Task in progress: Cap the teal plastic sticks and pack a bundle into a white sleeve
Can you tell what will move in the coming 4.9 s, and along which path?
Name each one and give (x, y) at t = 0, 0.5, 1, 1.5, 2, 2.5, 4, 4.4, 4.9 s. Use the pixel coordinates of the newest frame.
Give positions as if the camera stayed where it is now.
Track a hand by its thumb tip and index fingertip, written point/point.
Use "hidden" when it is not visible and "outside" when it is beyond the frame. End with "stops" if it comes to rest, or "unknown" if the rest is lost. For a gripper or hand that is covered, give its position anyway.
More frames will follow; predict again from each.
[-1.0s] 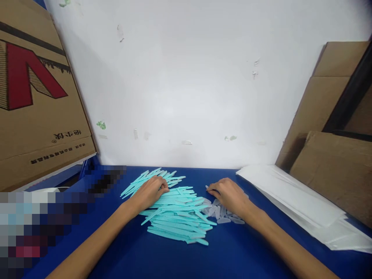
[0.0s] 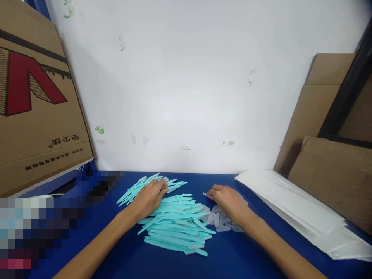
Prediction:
teal plastic stick: (170, 187) (176, 187) (178, 191) (178, 193) (178, 189) (181, 194) hidden hidden hidden
translucent plastic cap: (206, 195) (202, 190) (198, 193) (196, 196) (197, 192) (195, 195) hidden hidden hidden
translucent plastic cap: hidden hidden hidden hidden hidden hidden (216, 191) (213, 194) (204, 193)
left hand: (165, 188)/(166, 190) (170, 187)/(172, 189) (172, 189)/(174, 192) (173, 190)/(176, 194) (171, 186)/(174, 190) (175, 191)/(178, 196) (161, 184)/(161, 187) (169, 195)/(168, 200) (168, 198)/(167, 201)
right hand: (210, 194)/(212, 200) (206, 192)/(202, 192) (203, 193)/(197, 192) (204, 198)/(194, 198) (206, 194)/(198, 192) (203, 196)/(192, 197) (219, 189)/(218, 192) (216, 191)/(216, 196) (213, 194)/(205, 197)

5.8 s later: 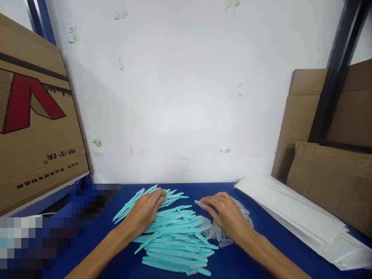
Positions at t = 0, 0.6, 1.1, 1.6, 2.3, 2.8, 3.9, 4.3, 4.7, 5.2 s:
teal plastic stick: (170, 198) (178, 207) (179, 202) hidden hidden hidden hidden hidden hidden hidden
translucent plastic cap: (199, 202) (194, 208) (193, 202) hidden hidden hidden hidden hidden hidden hidden
translucent plastic cap: hidden hidden hidden hidden hidden (220, 198) (221, 202) (211, 205) (209, 208) (208, 200)
left hand: (163, 199)/(166, 199) (173, 209)/(178, 211) (169, 204)/(174, 204) (156, 197)/(156, 201) (156, 198)/(157, 196) (165, 210)/(165, 211) (164, 202)/(164, 206) (166, 203)/(166, 207) (165, 202)/(168, 205) (167, 202)/(170, 203)
right hand: (203, 204)/(199, 204) (199, 212)/(193, 209) (198, 209)/(194, 197) (211, 196)/(206, 198) (210, 199)/(206, 199) (225, 197)/(222, 199) (221, 199)/(222, 203) (212, 203)/(209, 202) (210, 204)/(211, 210) (218, 202)/(209, 204)

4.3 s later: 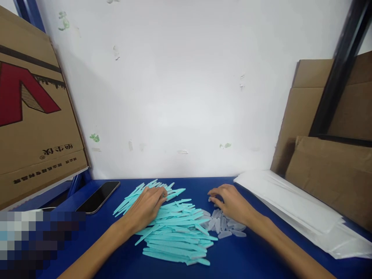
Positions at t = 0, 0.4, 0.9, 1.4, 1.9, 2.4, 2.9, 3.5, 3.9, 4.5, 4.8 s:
teal plastic stick: (169, 195) (171, 196) (172, 196) (177, 197) (179, 200) (183, 202) hidden hidden hidden hidden hidden
translucent plastic cap: (210, 199) (208, 202) (207, 194) (200, 194) (196, 199) (193, 202) hidden hidden hidden hidden hidden
left hand: (165, 196)/(165, 201) (164, 196)/(168, 199) (166, 196)/(170, 197) (170, 200)/(176, 199) (173, 202)/(179, 200) (174, 206)/(183, 204) (162, 191)/(164, 192) (168, 202)/(177, 200) (169, 203)/(173, 204) (167, 203)/(168, 206) (167, 203)/(167, 207)
right hand: (211, 197)/(208, 196) (209, 198)/(210, 203) (217, 195)/(208, 197) (203, 198)/(198, 195) (202, 202)/(192, 198) (199, 206)/(190, 205) (206, 195)/(198, 189) (205, 200)/(197, 199) (206, 199)/(197, 197) (226, 193)/(224, 195) (223, 201)/(220, 201)

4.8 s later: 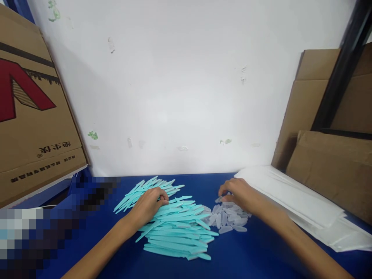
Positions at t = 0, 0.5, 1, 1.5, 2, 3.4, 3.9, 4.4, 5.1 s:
teal plastic stick: hidden (172, 193) (176, 190) (180, 194) (180, 190) (183, 190) (182, 194) hidden hidden
translucent plastic cap: (219, 200) (214, 186) (211, 187) (209, 187) (206, 188) (203, 186) (198, 191) hidden hidden
left hand: (167, 200)/(167, 203) (163, 195)/(164, 198) (167, 193)/(168, 195) (169, 195)/(170, 199) (170, 193)/(174, 193) (171, 193)/(174, 195) (173, 196)/(176, 196) (154, 187)/(156, 190) (174, 210)/(172, 206)
right hand: (223, 197)/(220, 197) (217, 189)/(214, 186) unknown

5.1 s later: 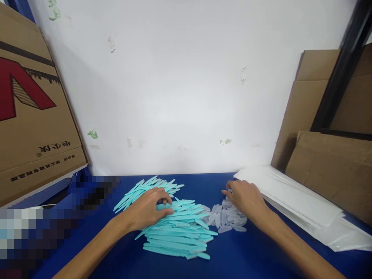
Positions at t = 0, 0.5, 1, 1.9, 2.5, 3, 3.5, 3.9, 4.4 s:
teal plastic stick: (166, 206) (165, 201) (168, 194) (175, 197) (178, 199) (182, 205) (175, 194) hidden hidden
translucent plastic cap: hidden (224, 203) (207, 183) (197, 197) (196, 198) (191, 206) (187, 193) hidden hidden
left hand: (173, 210)/(171, 206) (172, 199)/(170, 202) (170, 194)/(176, 192) (158, 202)/(187, 193) (167, 201)/(185, 195) (180, 210)/(190, 193) (167, 196)/(183, 189) (157, 186)/(163, 179) (173, 210)/(171, 205)
right hand: (226, 190)/(229, 191) (227, 203)/(227, 204) (211, 183)/(207, 185) (200, 197)/(197, 196) (200, 199)/(197, 199) (195, 209)/(192, 208) (195, 202)/(191, 195) (202, 195)/(200, 200) (222, 178)/(220, 177)

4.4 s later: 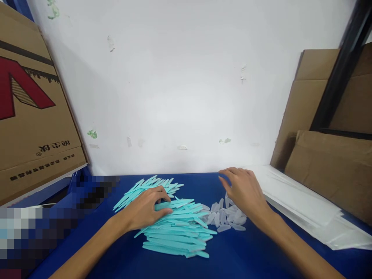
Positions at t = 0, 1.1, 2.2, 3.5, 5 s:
teal plastic stick: (167, 205) (170, 193) (180, 195) hidden hidden
translucent plastic cap: hidden (217, 183) (196, 193) hidden hidden
translucent plastic cap: hidden hidden hidden (213, 187) (193, 200)
left hand: (173, 209)/(171, 204) (169, 196)/(171, 199) (171, 197)/(178, 196) (163, 191)/(166, 190) (173, 201)/(185, 197)
right hand: (222, 177)/(220, 177) (223, 184)/(223, 188) (199, 193)/(206, 195) (218, 187)/(212, 187) (196, 202)/(192, 201)

